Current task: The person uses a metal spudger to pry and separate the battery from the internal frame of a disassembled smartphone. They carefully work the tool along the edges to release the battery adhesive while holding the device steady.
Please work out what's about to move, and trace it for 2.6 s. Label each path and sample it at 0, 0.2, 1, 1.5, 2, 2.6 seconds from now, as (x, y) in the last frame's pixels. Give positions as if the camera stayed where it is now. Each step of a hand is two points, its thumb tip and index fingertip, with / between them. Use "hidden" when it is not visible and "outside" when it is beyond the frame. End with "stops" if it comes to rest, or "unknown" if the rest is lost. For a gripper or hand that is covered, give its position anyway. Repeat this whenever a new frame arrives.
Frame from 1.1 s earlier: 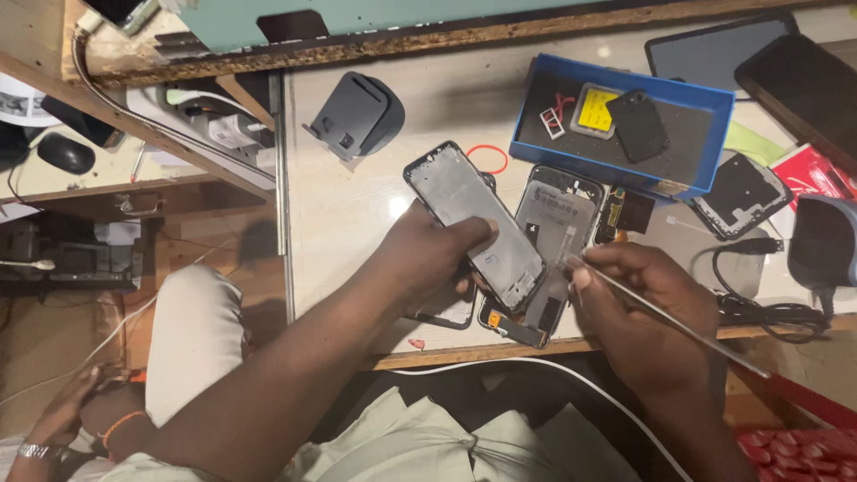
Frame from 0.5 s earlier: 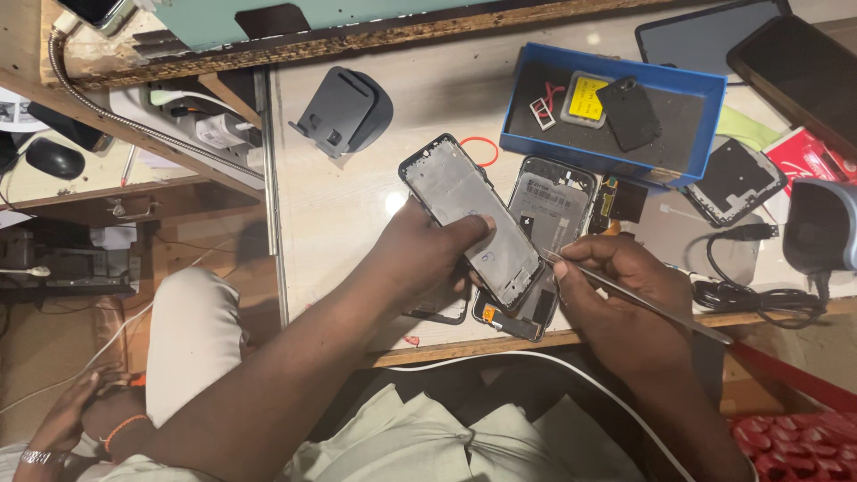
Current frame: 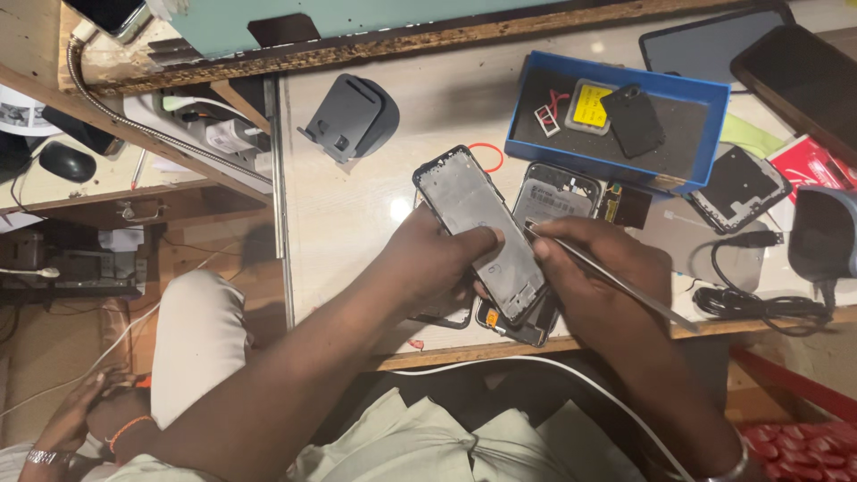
long metal spudger: (612, 278) (658, 316) (628, 288) (621, 276) (621, 275) (620, 262)
left hand: (496, 235)/(498, 235) (491, 228)/(493, 229) (490, 231)/(493, 229) (488, 225)/(488, 222) stops
right hand: (537, 244)/(543, 225) (578, 282)/(580, 259) (554, 262)/(555, 245) (547, 251)/(546, 234) (544, 252)/(542, 235) (541, 243)/(539, 227)

